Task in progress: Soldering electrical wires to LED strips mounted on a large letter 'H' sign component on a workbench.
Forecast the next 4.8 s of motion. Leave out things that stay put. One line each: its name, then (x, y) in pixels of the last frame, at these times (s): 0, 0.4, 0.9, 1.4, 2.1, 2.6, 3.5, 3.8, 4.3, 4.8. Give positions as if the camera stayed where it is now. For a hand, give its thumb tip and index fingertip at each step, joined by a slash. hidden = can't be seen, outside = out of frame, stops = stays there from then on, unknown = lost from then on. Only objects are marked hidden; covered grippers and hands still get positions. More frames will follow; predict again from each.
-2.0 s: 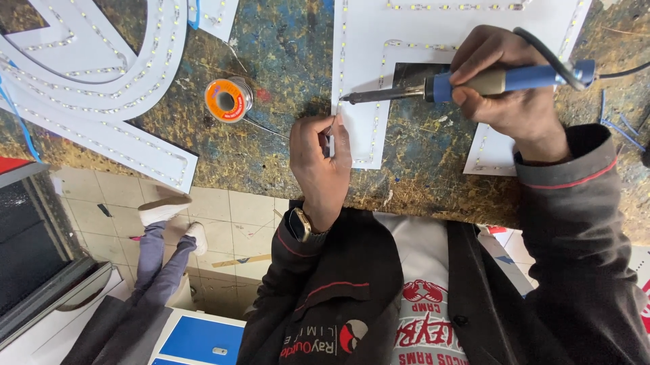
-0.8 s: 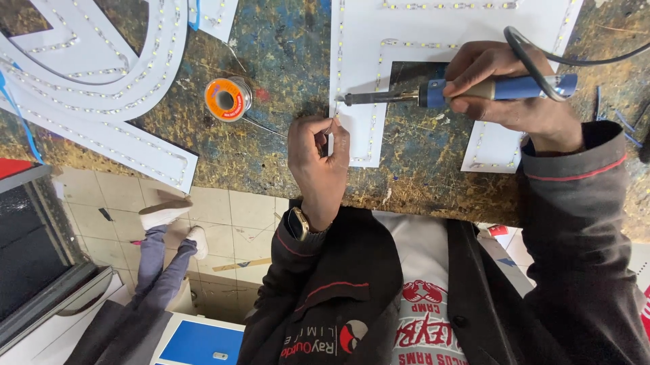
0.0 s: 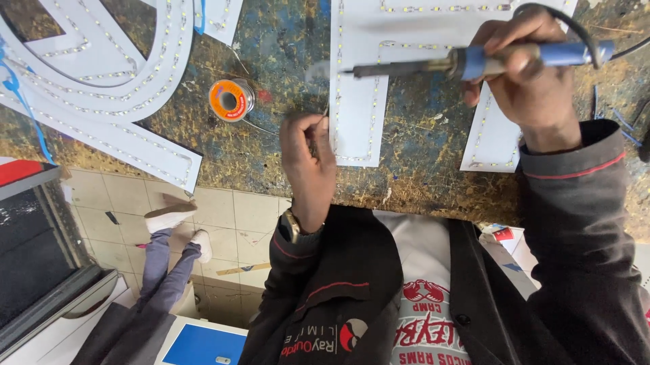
blue soldering iron: (477, 63) (525, 31) (464, 29) (433, 36) outside outside outside outside (470, 27) (370, 143)
solder wire on orange spool: (278, 134) (249, 99) (284, 118) (283, 117) (270, 112) (262, 112) (260, 118) stops
short dark brown wire: hidden hidden hidden hidden hidden hidden hidden (418, 66) (411, 81) (358, 179)
left hand: (321, 124)/(319, 121) (283, 106)/(276, 102) (305, 112)/(298, 113) (302, 113)/(298, 111) (300, 112)/(298, 112) (314, 107)/(324, 103) unknown
right hand: (513, 64)/(495, 50) outside/(552, 15) outside/(468, 8) (429, 12)/(429, 19) outside outside outside (453, 63)/(518, 24) (424, 78)/(457, 66) (357, 175)/(360, 165)

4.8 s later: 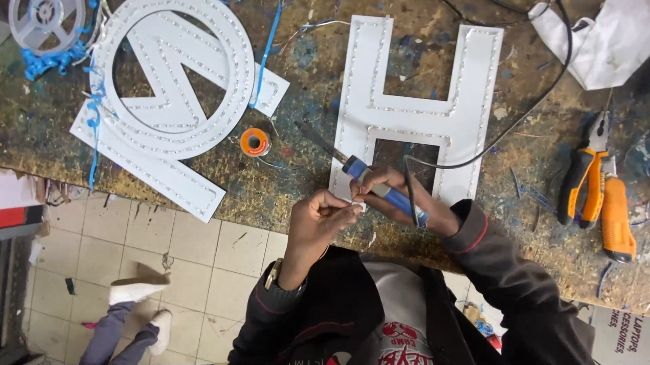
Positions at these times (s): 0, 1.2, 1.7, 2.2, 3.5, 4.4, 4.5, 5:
blue soldering iron: (366, 175) (422, 128) (410, 142) (406, 147) (405, 147) (407, 146) (405, 146) (402, 145)
short dark brown wire: (355, 204) (335, 170) (327, 181) stops
left hand: (357, 209)/(349, 211) (332, 175)/(311, 175) (316, 185)/(321, 187) (322, 185)/(323, 186) (323, 183)/(325, 183) (324, 187)/(326, 190) (322, 185)/(324, 189) (321, 182)/(324, 186)
right hand: (356, 199)/(358, 190) (441, 122)/(429, 126) (415, 132)/(409, 139) (411, 134)/(403, 142) (411, 133)/(402, 143) (412, 136)/(405, 138) (407, 139)/(402, 139) (405, 136)/(399, 138)

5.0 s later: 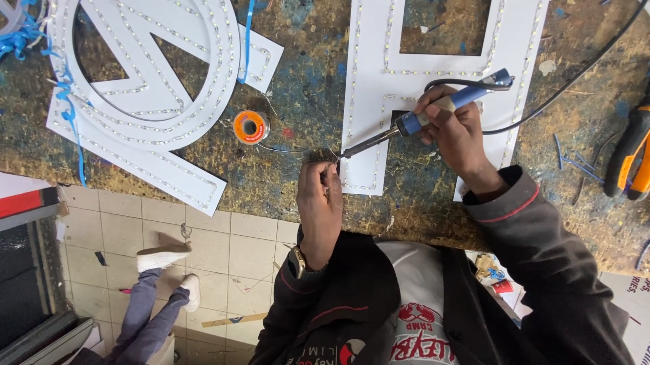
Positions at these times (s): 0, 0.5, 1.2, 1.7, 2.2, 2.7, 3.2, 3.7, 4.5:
right hand: (425, 107)/(416, 109) (436, 106)/(423, 106) (430, 108)/(418, 108) (427, 108)/(416, 110) (426, 108)/(413, 110) (425, 107)/(413, 111) (427, 108)/(414, 111) (426, 111)/(414, 112) (430, 119)/(417, 119)

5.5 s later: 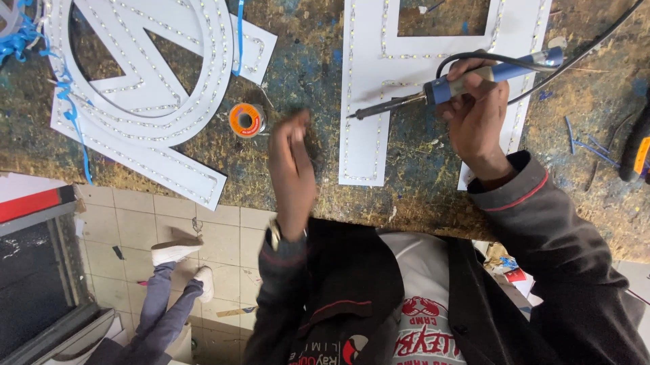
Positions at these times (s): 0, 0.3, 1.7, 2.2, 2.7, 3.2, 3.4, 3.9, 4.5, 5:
blue soldering iron: (450, 88) (454, 85) (434, 97) (433, 96) (434, 98) (434, 96) (436, 95) (434, 95) (438, 94) (476, 78)
left hand: (297, 137)/(301, 117) (306, 103)/(310, 95) (345, 145)/(339, 149) (347, 143)/(341, 149) (347, 142)/(342, 150) (349, 142)/(342, 149) (349, 141)/(343, 148) (350, 141)/(342, 147) (351, 141)/(345, 143) (359, 152)/(345, 145)
right hand: (469, 74)/(453, 80) (469, 72)/(456, 80) (448, 83)/(432, 90) (445, 83)/(432, 91) (444, 83)/(432, 92) (446, 83)/(434, 91) (448, 82)/(434, 90) (448, 84)/(433, 88) (453, 81)/(434, 86) (512, 52)/(489, 16)

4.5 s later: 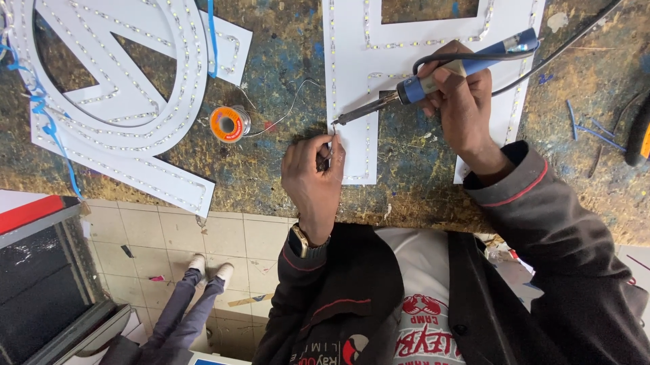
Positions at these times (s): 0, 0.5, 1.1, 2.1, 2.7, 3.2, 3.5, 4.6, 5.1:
blue soldering iron: (426, 86) (467, 66) (488, 122) (534, 85) (467, 20) (456, 14) (459, 12) stops
left hand: (337, 139)/(331, 143) (346, 153)/(331, 146) (354, 130)/(369, 107) outside outside outside outside outside (299, 102)/(303, 97)
right hand: (441, 72)/(422, 77) (505, 36)/outside (487, 88)/(474, 115) (567, 34)/(556, 54) (458, 5)/(479, 48) outside/(458, 6) outside/(455, 1) outside outside

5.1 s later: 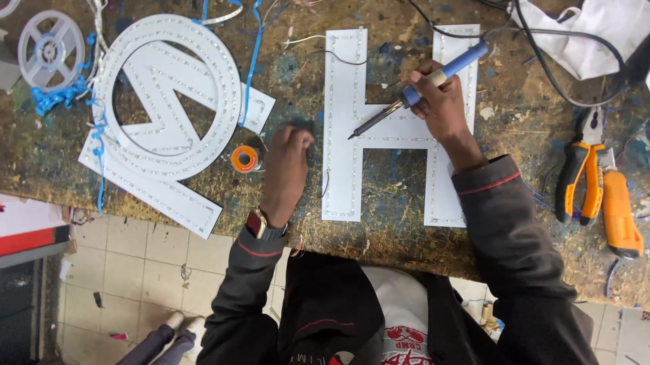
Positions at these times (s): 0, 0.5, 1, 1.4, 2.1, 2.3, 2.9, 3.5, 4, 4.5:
blue soldering iron: (416, 91) (419, 92) (404, 90) (381, 104) (346, 148) (377, 108) (403, 94) (417, 92) (406, 108) (395, 85)
short blue wire: hidden hidden (315, 162) (350, 148) (327, 184) (286, 168) (296, 146) (308, 116) (300, 154) (313, 126)
left hand: (305, 146)/(309, 143) (324, 137)/(311, 111) (311, 149)/(325, 131) (351, 151)/(368, 143) (328, 189)/(333, 187) (279, 179)/(287, 177) (298, 159)/(303, 158) (315, 111)/(323, 126) (294, 158)/(300, 163) (314, 136)/(313, 130)
right hand: (411, 74)/(418, 86) (417, 74)/(417, 84) (407, 102)/(406, 91) (359, 143)/(376, 125) (341, 177)/(347, 172) (392, 116)/(373, 123) (420, 83)/(409, 84) (437, 88)/(426, 85) (426, 87)/(411, 108) (409, 65)/(403, 80)

